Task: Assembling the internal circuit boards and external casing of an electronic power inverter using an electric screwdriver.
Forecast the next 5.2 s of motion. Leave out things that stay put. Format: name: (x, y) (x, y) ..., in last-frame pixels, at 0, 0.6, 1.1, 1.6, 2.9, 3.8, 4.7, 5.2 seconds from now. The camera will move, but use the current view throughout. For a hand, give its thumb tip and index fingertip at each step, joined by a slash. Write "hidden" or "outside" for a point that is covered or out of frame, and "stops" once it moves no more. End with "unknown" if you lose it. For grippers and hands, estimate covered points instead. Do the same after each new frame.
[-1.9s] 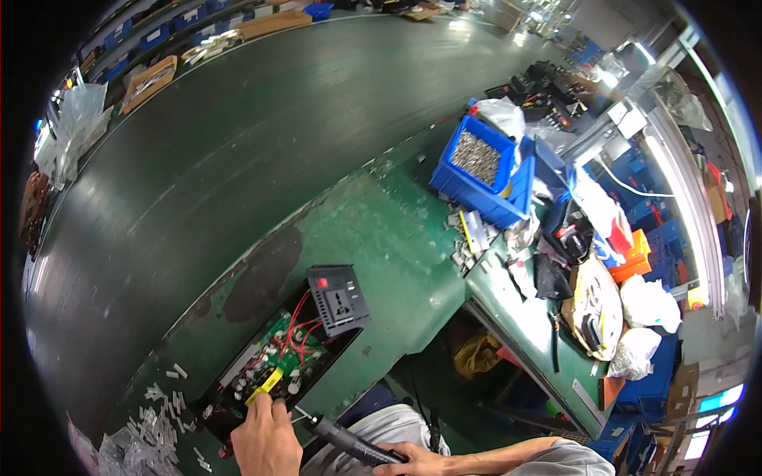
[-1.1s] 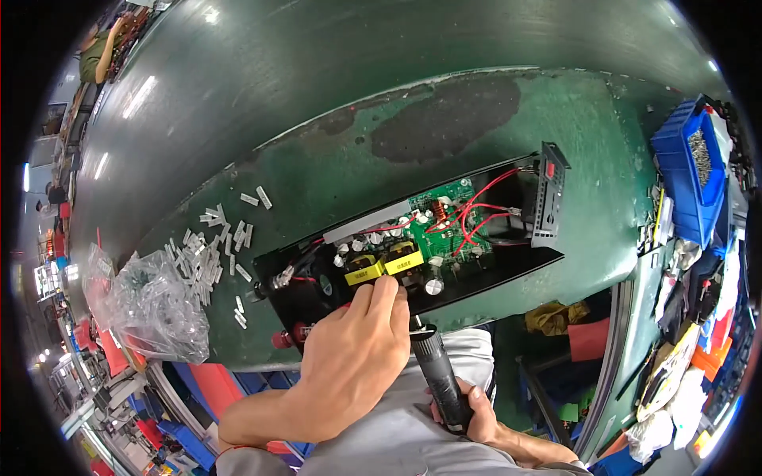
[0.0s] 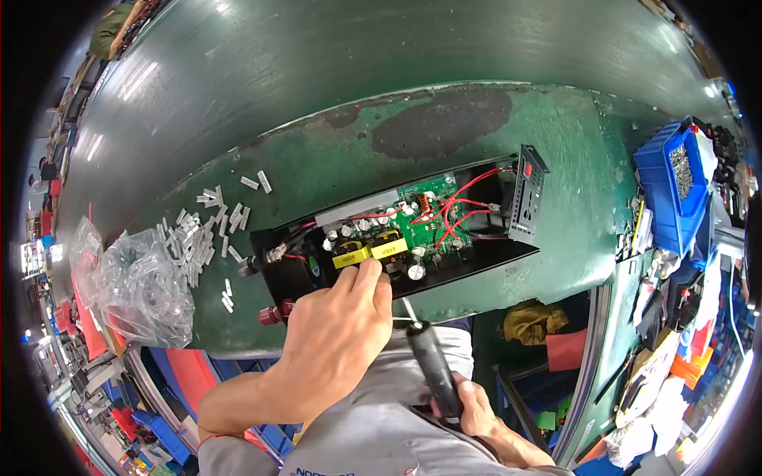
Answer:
black electric screwdriver: (433, 369) (604, 183) stops
metal tweezers: (401, 320) (327, 390) (231, 307) (212, 275) (393, 331) (425, 264) (431, 281) (399, 269)
small metal clamp bar: (227, 287) (227, 287) (233, 283) hidden (464, 293) hidden hidden hidden
left hand: (361, 310)/(365, 290) (332, 352)/(313, 343) (238, 298)/(223, 287) (222, 285)/(218, 277) (414, 329)/(415, 313) (426, 268)/(425, 252) (440, 270)/(445, 255) (421, 267)/(417, 264)
right hand: (463, 380)/(426, 385) (612, 236)/(626, 216) (586, 263)/(588, 251) (552, 282)/(550, 276) (470, 297)/(468, 280) (453, 283)/(468, 282) (451, 287)/(468, 290) (599, 259)/(626, 250)

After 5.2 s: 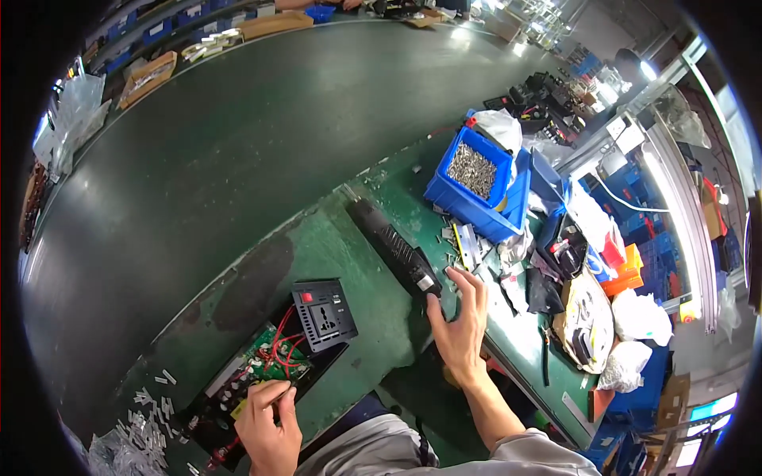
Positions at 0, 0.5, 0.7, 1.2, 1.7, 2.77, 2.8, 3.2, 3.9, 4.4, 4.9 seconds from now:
black power inverter with open casing: (272, 367) (272, 367) (272, 367) (272, 367) (272, 367) (262, 380) (263, 380) (264, 382) (262, 374) stops
black electric screwdriver: (393, 246) (407, 363) (399, 400) (376, 430) (372, 424) (377, 431) (377, 431) (377, 431) (416, 408) (381, 265) (381, 265)
metal tweezers: (272, 401) (271, 398) (273, 398) (284, 402) (287, 404) (320, 402) (321, 402) (330, 413) (327, 401) outside outside
small metal clamp bar: (191, 468) (191, 468) (191, 468) (191, 468) (191, 468) (191, 468) (191, 468) (191, 468) (191, 468) (191, 468) (224, 458)
left hand: (287, 393)/(280, 393) (283, 390)/(277, 389) (281, 391)/(276, 388) (290, 393)/(283, 385) (293, 393)/(285, 383) (303, 409)/(295, 382) (303, 410)/(295, 382) (303, 408)/(297, 386) (308, 403)/(298, 395) outside (186, 464)/(181, 458)
right hand: (435, 298)/(450, 277) (407, 411)/(421, 374) (394, 441)/(399, 424) (415, 440)/(397, 438) (411, 435)/(395, 435) (403, 447)/(386, 449) (404, 444)/(387, 450) (409, 432)/(385, 445) (446, 403)/(412, 412) (421, 290)/(425, 264) (345, 371)/(336, 363)

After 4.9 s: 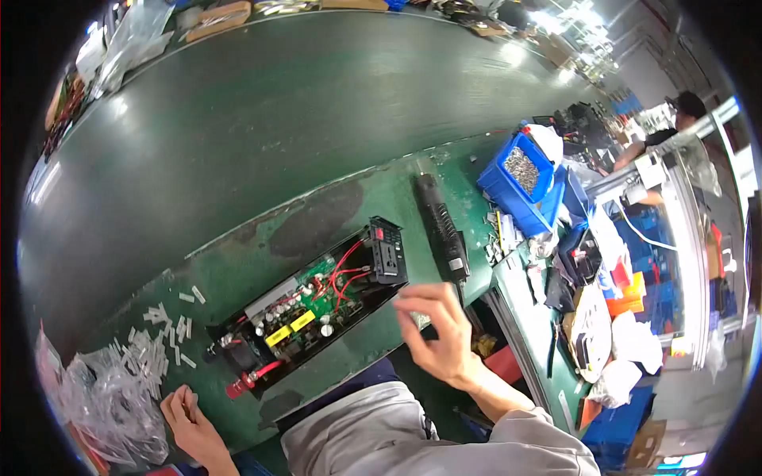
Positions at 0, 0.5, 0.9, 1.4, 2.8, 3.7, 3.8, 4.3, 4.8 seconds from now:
metal tweezers: (250, 473) (251, 449) (252, 425) (279, 363) hidden (309, 351) (316, 347) (314, 344) (315, 340)
small metal clamp bar: (232, 396) (273, 387) (305, 379) (320, 365) hidden hidden hidden hidden hidden
left hand: (183, 397)/(178, 390) (248, 419)/(238, 409) (224, 430)/(258, 386) (297, 362)/(277, 341) (352, 321)/(333, 319) (322, 340)/(319, 331) (322, 340)/(320, 334) (320, 338)/(317, 331) (327, 334)/(325, 327)
right hand: (400, 314)/(399, 301) (296, 436)/(274, 415) (326, 390)/(322, 377) (343, 374)/(337, 364) (363, 330)/(369, 325) (331, 354)/(347, 353) (332, 355)/(347, 354) (368, 343)/(377, 336) (450, 279)/(474, 246)

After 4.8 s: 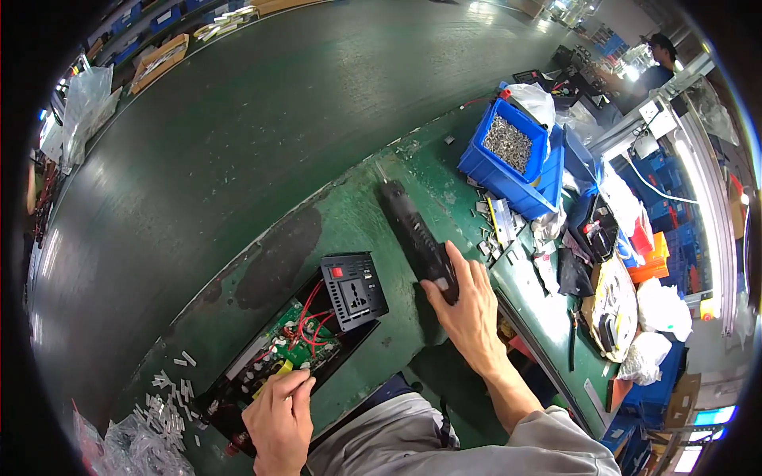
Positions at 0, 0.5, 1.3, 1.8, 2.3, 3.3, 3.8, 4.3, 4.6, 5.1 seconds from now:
black electric screwdriver: (419, 238) (421, 392) (389, 420) (392, 420) (393, 421) (396, 422) (391, 419) (389, 420) (384, 418) (390, 419)
metal tweezers: (292, 393) (291, 394) (303, 400) (304, 398) (303, 396) (304, 397) (307, 397) (305, 400) (304, 410) (274, 463)
left hand: (304, 383)/(299, 379) (302, 383)/(297, 379) (309, 386)/(299, 377) (308, 386)/(301, 375) (310, 382)/(302, 374) (309, 386)/(301, 375) (311, 385)/(302, 374) (308, 387)/(301, 376) (306, 389)/(302, 379) (298, 409)/(287, 396)
right hand: (433, 290)/(454, 249) (415, 433)/(416, 410) (424, 431)/(406, 423) (422, 435)/(406, 422) (423, 433)/(407, 421) (424, 436)/(409, 421) (419, 434)/(404, 418) (416, 436)/(401, 422) (416, 431)/(398, 422) (410, 453)/(405, 438)

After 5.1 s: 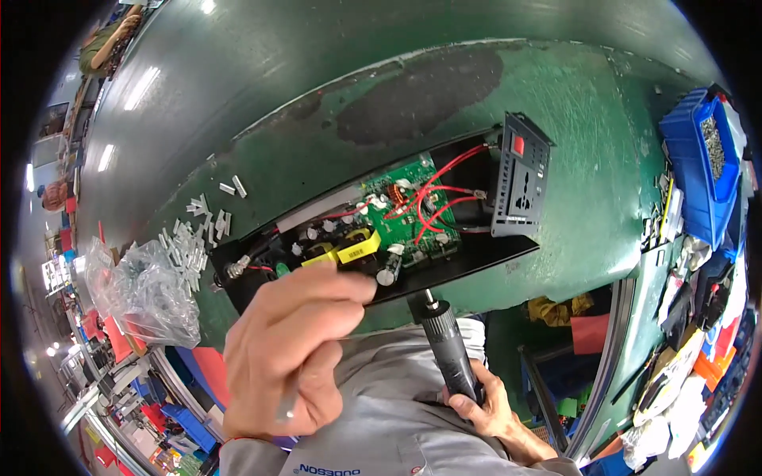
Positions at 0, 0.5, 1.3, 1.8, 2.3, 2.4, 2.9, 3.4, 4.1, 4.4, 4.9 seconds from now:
black power inverter with open casing: (381, 230) (378, 226) (373, 240) (393, 219) (418, 218) (432, 211) (424, 215) (384, 260) (354, 241) (372, 237) (383, 230)
black electric screwdriver: (450, 352) (448, 361) (455, 365) (513, 349) (614, 253) (622, 237) (612, 176) stops
metal tweezers: (292, 393) (429, 314) (440, 317) (415, 246) (388, 172) (375, 191) (366, 237) (375, 331) (398, 317) (405, 296) (415, 266)
left hand: (366, 319)/(364, 300) (393, 304)/(404, 268) (405, 302)/(414, 272) (388, 232)/(358, 226) (379, 180)/(335, 211) (378, 203)/(356, 239) (373, 259)/(347, 235) (375, 322)/(350, 315) (384, 318)/(375, 282) (379, 284)/(397, 266) (376, 263)/(386, 253)
right hand: (444, 400)/(445, 374) (462, 390)/(442, 378) (475, 359)/(418, 370) (532, 370)/(492, 338) (604, 284)/(616, 247) (630, 269)/(640, 235) (550, 326)/(585, 277) (579, 246)/(571, 185) (597, 272)/(557, 183) (503, 290)/(518, 223) (478, 260)/(493, 240)

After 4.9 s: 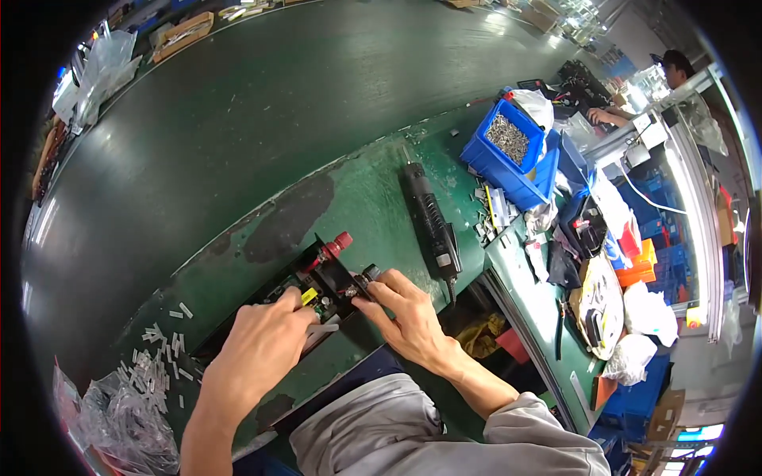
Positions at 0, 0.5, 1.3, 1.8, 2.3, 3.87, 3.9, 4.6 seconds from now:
black power inverter with open casing: (292, 312) (295, 313) (268, 320) (268, 320) (268, 326) (262, 327) stops
metal tweezers: (321, 328) (319, 333) (323, 352) (327, 368) hidden hidden hidden hidden
left hand: (296, 335)/(300, 328) (302, 334)/(302, 326) (303, 357)/(312, 307) (365, 403)/(363, 347) (328, 360)/(314, 341) (280, 389)/(245, 370) (270, 394)/(240, 378) (251, 431)/(259, 418)
right hand: (358, 306)/(362, 290) (353, 302)/(356, 287) (389, 340)/(384, 324) (362, 405)/(347, 382) (389, 326)/(355, 317) (264, 401)/(260, 380) (246, 402)/(242, 382) (191, 385)/(181, 382)

